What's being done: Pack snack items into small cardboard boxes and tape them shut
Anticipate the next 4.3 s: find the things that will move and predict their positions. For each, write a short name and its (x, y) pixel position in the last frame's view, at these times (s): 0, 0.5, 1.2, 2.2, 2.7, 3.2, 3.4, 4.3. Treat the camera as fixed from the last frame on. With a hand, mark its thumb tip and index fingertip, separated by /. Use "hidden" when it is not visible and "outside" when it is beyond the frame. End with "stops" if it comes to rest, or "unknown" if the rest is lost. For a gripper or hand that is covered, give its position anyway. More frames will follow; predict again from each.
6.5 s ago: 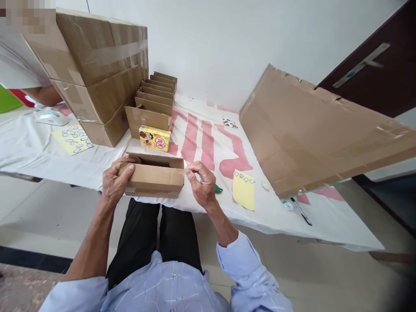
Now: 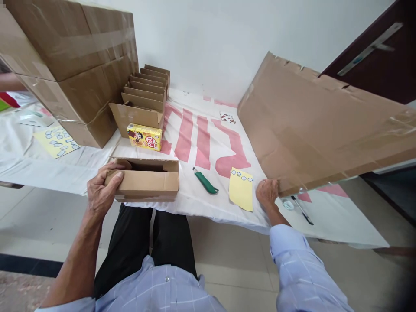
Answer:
small open cardboard box: (146, 181) (146, 181) (146, 182) (147, 180) (156, 179) (157, 179) (154, 180) (160, 189)
small blue-edged white sticker: hidden hidden hidden hidden hidden (124, 190) (124, 190) (149, 186)
left hand: (121, 172)/(122, 171) (121, 172)/(122, 171) (123, 186)/(124, 170) (123, 193)/(112, 166) (133, 204)/(121, 160) (159, 209)/(136, 163) (158, 208)/(140, 164) (166, 209)/(152, 163)
right hand: (262, 182)/(260, 181) (259, 181)/(259, 185) (272, 181)/(267, 178) (172, 177)/(174, 172) (187, 174)/(189, 173) (163, 182)/(157, 174) (160, 180)/(152, 177) (154, 180)/(158, 185)

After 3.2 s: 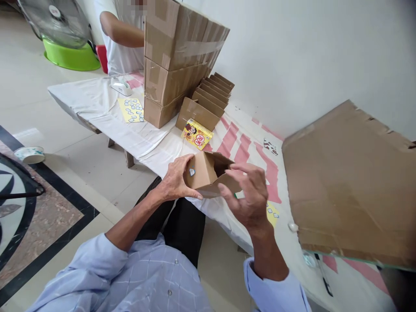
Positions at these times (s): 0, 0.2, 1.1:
small open cardboard box: (209, 175) (210, 175) (210, 184)
small blue-edged white sticker: (192, 172) (192, 172) (206, 178)
left hand: (202, 200)/(195, 155) (199, 199)/(200, 157) (206, 203)/(213, 161)
right hand: (223, 181)/(224, 172) (220, 178)/(217, 173) (210, 175)/(211, 180)

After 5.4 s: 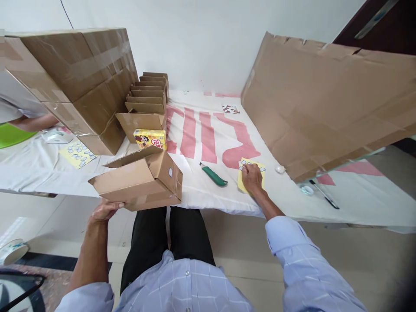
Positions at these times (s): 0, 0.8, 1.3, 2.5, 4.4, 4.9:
small blue-edged white sticker: (170, 172) (176, 176) (176, 178) (176, 176) hidden hidden
right hand: (244, 168)/(240, 167) (174, 182)/(176, 180) (174, 183)/(176, 180) (176, 180)/(173, 182) (249, 172)/(245, 175) (249, 171)/(247, 177)

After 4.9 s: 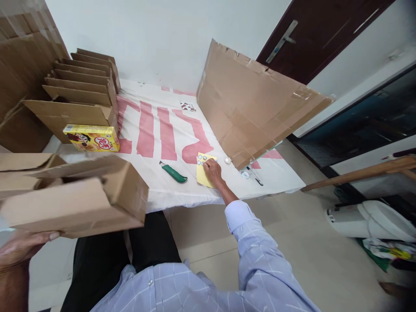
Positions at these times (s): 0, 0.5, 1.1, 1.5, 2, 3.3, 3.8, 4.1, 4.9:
small open cardboard box: hidden (120, 205) (123, 204) (123, 207) (125, 198) (128, 222) (132, 219) (132, 222) (130, 206)
white Super Meal snack packet: hidden hidden hidden hidden hidden (137, 219) (138, 215) (138, 218) (138, 199)
right hand: (205, 163)/(204, 168) (203, 162)/(203, 167) (185, 168)/(184, 160) (165, 213)/(164, 166) (166, 178)/(160, 170) (145, 221)/(149, 221) (152, 217)/(153, 218) (154, 213)/(156, 221) (155, 182)/(156, 192)

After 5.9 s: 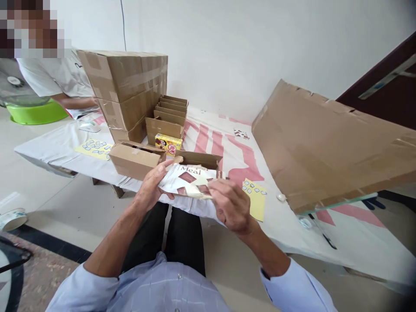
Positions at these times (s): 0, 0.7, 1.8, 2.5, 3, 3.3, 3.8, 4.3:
white Super Meal snack packet: (190, 181) (184, 182) (179, 180) (174, 137) (174, 139) (186, 122) (202, 128) (178, 132)
left hand: (167, 166)/(176, 162) (167, 187)/(158, 158) (165, 185)/(156, 163) (165, 143)/(160, 123) (164, 141)/(162, 123) (171, 126)/(167, 105) (153, 163)/(160, 148) (163, 141)/(168, 123)
right hand: (211, 196)/(203, 197) (206, 192)/(211, 175) (195, 188)/(199, 175) (185, 140)/(190, 127) (184, 134)/(191, 128) (194, 126)/(197, 126) (208, 129)/(210, 132) unknown

